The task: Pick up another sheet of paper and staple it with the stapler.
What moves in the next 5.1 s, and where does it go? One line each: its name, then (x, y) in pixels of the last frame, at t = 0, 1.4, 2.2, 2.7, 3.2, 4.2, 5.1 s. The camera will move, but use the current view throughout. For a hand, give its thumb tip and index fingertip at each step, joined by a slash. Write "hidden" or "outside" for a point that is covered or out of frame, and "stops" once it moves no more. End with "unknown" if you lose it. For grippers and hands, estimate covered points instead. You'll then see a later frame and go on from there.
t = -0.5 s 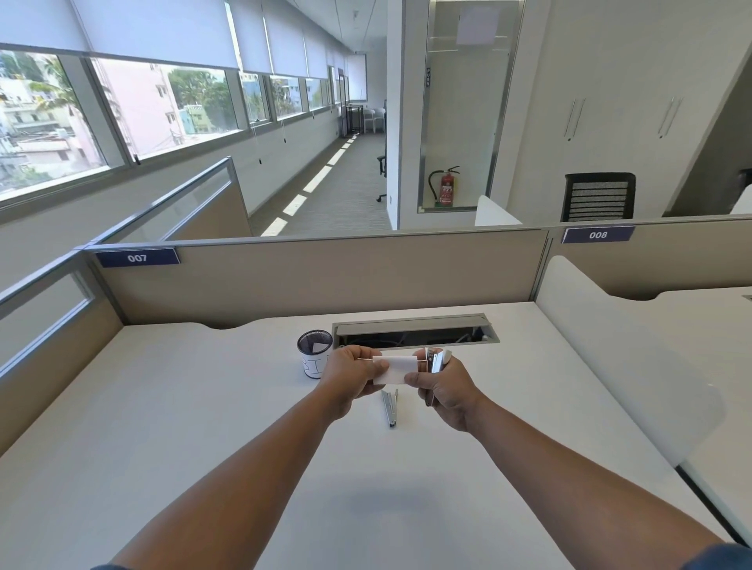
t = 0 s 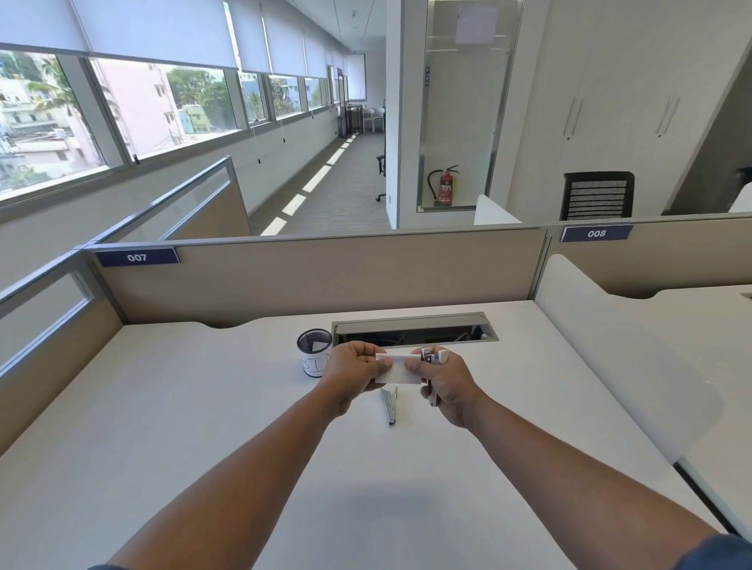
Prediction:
silver metal stapler: (434, 371) (426, 363) (441, 372) (420, 387) (408, 388) (402, 384) (402, 390)
left hand: (389, 363)/(384, 358) (377, 364)/(377, 370) (373, 358)/(375, 361) (378, 364)/(379, 355) (389, 365)/(384, 357) (400, 347)/(405, 350) (396, 354)/(399, 358)
right hand: (404, 363)/(411, 359) (403, 359)/(414, 366) (421, 362)/(425, 366) (414, 354)/(413, 370) (393, 353)/(391, 363) (393, 347)/(387, 355) (391, 352)/(388, 362)

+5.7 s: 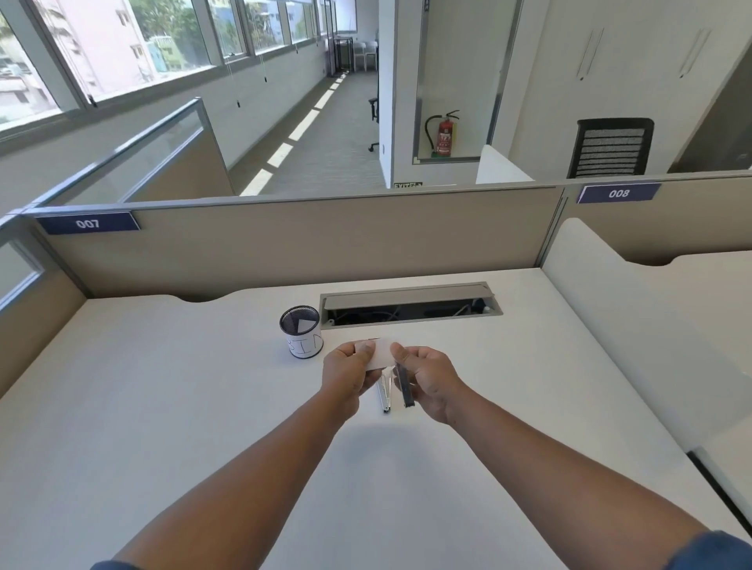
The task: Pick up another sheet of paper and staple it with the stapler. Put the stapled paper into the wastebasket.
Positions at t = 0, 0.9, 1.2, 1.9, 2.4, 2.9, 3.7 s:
small white paper slip: (375, 354) (359, 359) (361, 358) (361, 347) (345, 336) (326, 314) (302, 323)
silver metal stapler: (404, 384) (421, 381) (420, 380) (420, 389) (421, 395) stops
left hand: (369, 346)/(372, 347) (357, 359)/(353, 357) (360, 357)/(355, 355) (358, 358)/(361, 347) (341, 350)/(324, 338) (325, 360)/(315, 354) (328, 366)/(323, 359)
right hand: (390, 348)/(395, 359) (414, 375)/(426, 376) (410, 375)/(428, 376) (375, 336)/(373, 345) (364, 338)/(363, 333) (345, 307)/(338, 311) (338, 315)/(329, 310)

